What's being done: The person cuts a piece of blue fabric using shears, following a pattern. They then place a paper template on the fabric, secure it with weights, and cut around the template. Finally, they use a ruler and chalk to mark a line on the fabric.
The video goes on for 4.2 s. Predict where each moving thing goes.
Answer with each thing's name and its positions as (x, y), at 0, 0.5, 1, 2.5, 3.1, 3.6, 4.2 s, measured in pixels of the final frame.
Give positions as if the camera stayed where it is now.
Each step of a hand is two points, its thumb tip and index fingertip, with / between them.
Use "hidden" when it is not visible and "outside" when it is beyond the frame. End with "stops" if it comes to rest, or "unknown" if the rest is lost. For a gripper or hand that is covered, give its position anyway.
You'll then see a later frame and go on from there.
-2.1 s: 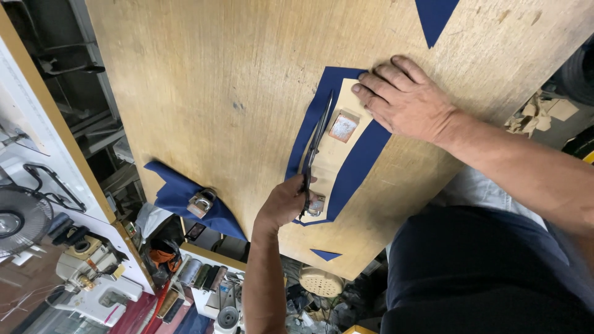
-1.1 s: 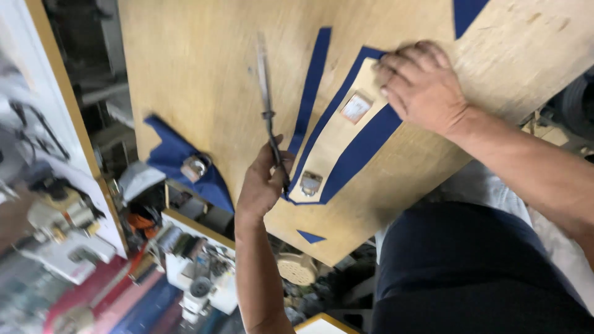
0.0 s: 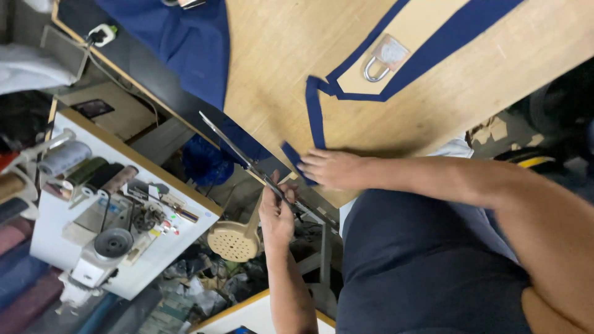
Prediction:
metal tailor's shears: (252, 167) (284, 149) (329, 148) (357, 139) (365, 129) (371, 122) (374, 112)
narrow blue fabric strip: (315, 116) (337, 188) (357, 175) stops
small triangular blue scrap: (295, 160) (318, 167) (327, 168) stops
left hand: (289, 189)/(276, 172) (291, 181)/(298, 173) (321, 186)/(311, 179) (348, 177)/(352, 168) (357, 167)/(358, 159) (363, 159)/(363, 153) (364, 150)/(366, 144)
right hand: (321, 188)/(305, 173) (340, 177)/(330, 164) (405, 122)/(410, 116) (408, 108)/(411, 96) (415, 102)/(419, 88) (414, 99)/(418, 86) (417, 94)/(420, 83)

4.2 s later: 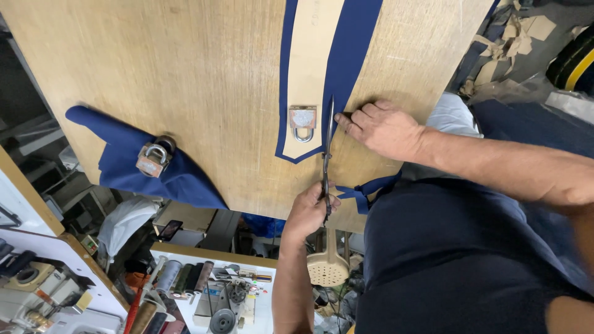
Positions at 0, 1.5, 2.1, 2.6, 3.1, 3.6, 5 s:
metal tailor's shears: (326, 158) (323, 122) (326, 99) (329, 86) (327, 81) (328, 77) (358, 25)
angled blue fabric offcut: hidden (367, 14) (367, 14) (367, 14) (367, 14) (367, 14) (375, 5)
left hand: (332, 196)/(335, 185) (328, 164)/(331, 153) (329, 141)/(333, 135) (329, 125)/(334, 119) (328, 121)/(332, 116) (327, 115)/(333, 109) (367, 84)/(360, 91)
right hand: (347, 129)/(344, 119) (350, 121)/(342, 115) (351, 120)/(342, 112) (354, 119)/(341, 111) (371, 64)/(362, 39) (370, 58)/(361, 34) (378, 84)/(364, 35)

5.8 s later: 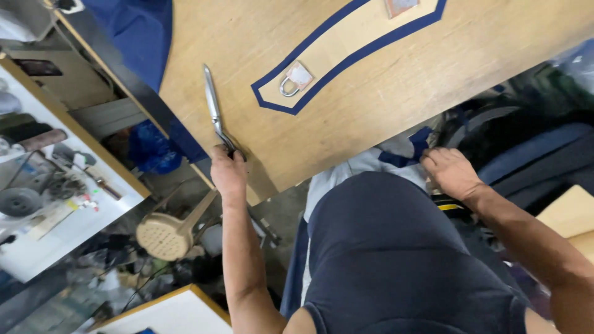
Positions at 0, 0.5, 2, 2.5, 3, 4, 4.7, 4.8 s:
beige paper collar template: (343, 45) (343, 45) (343, 45) (337, 49) outside hidden hidden hidden
collar-shaped blue fabric piece: (352, 59) (352, 59) (352, 59) (340, 72) (346, 28) (372, 27) (302, 125) (263, 153)
small padlock with shackle: (296, 79) (296, 79) (446, 50) stops
left hand: (236, 151)/(227, 153) (277, 119)/(267, 102) (310, 85)/(296, 85) (275, 93)/(269, 98) outside (353, 51)/(334, 49) (278, 158)/(278, 150) (240, 185)/(241, 172)
right hand: (420, 167)/(422, 161) (419, 108)/(423, 97) (463, 18)/outside (369, 64)/(355, 38) (379, 60)/(380, 38) outside (278, 123)/(267, 115) (227, 151)/(212, 137)

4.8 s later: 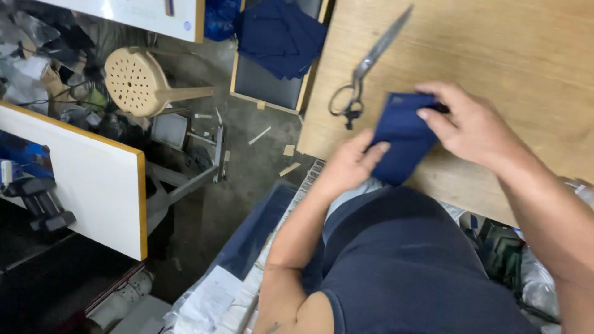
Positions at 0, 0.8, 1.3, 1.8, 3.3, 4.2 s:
collar-shaped blue fabric piece: (405, 135) (266, 53) (278, 41) (278, 41) hidden hidden
square metal weight: outside outside outside outside (577, 173) (585, 146)
left hand: (385, 146)/(389, 135) (253, 52)/(255, 49) (312, 133)/(306, 134) (309, 184)/(308, 183) (577, 184)/outside (568, 221)/(591, 212)
right hand: (423, 114)/(418, 88) (378, 83)/(394, 66) (399, 94)/(406, 81) (406, 114)/(421, 102) outside outside

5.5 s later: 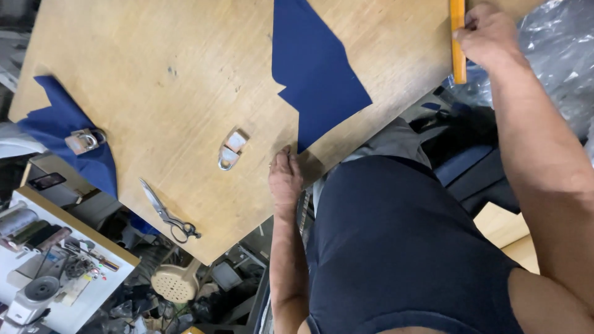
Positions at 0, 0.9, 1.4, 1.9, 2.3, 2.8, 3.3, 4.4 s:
orange ruler: (458, 37) (309, 100) (304, 58) (305, 79) (306, 85) (304, 108) stops
white tailor's chalk: hidden hidden outside (313, 41) (266, 83) (267, 180) (264, 181) (274, 173)
left hand: (292, 156)/(290, 148) (278, 168)/(278, 161) (329, 71)/(315, 60) outside (260, 92)/(259, 91) (271, 179)/(271, 175) (269, 183)/(263, 175) (277, 175)/(274, 172)
right hand: (458, 32)/(460, 29) (309, 121)/(305, 69) (308, 116)/(304, 71) (306, 125)/(302, 78) (304, 127)/(305, 75) stops

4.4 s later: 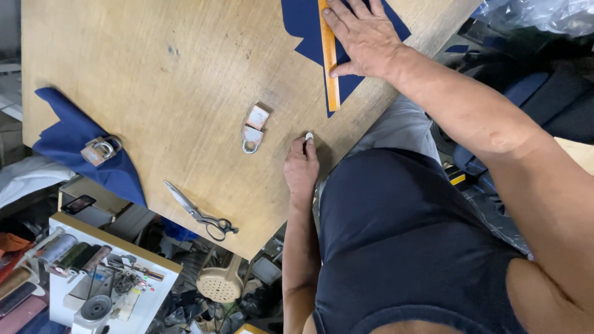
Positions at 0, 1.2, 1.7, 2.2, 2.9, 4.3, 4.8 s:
metal tailor's shears: (197, 215) (197, 215) (197, 215) (197, 215) (197, 215) (201, 221) (274, 198)
orange ruler: (329, 48) (326, 12) (327, 15) (327, 11) (328, 29) hidden (427, 32)
white tailor's chalk: (309, 137) (319, 49) (314, 58) outside hidden (297, 150) (297, 150)
left hand: (311, 142)/(306, 141) (320, 59)/(318, 62) (317, 67)/(312, 67) outside/(310, 7) (318, 150)/(320, 142) (224, 229)/(222, 230) (293, 225)/(290, 220)

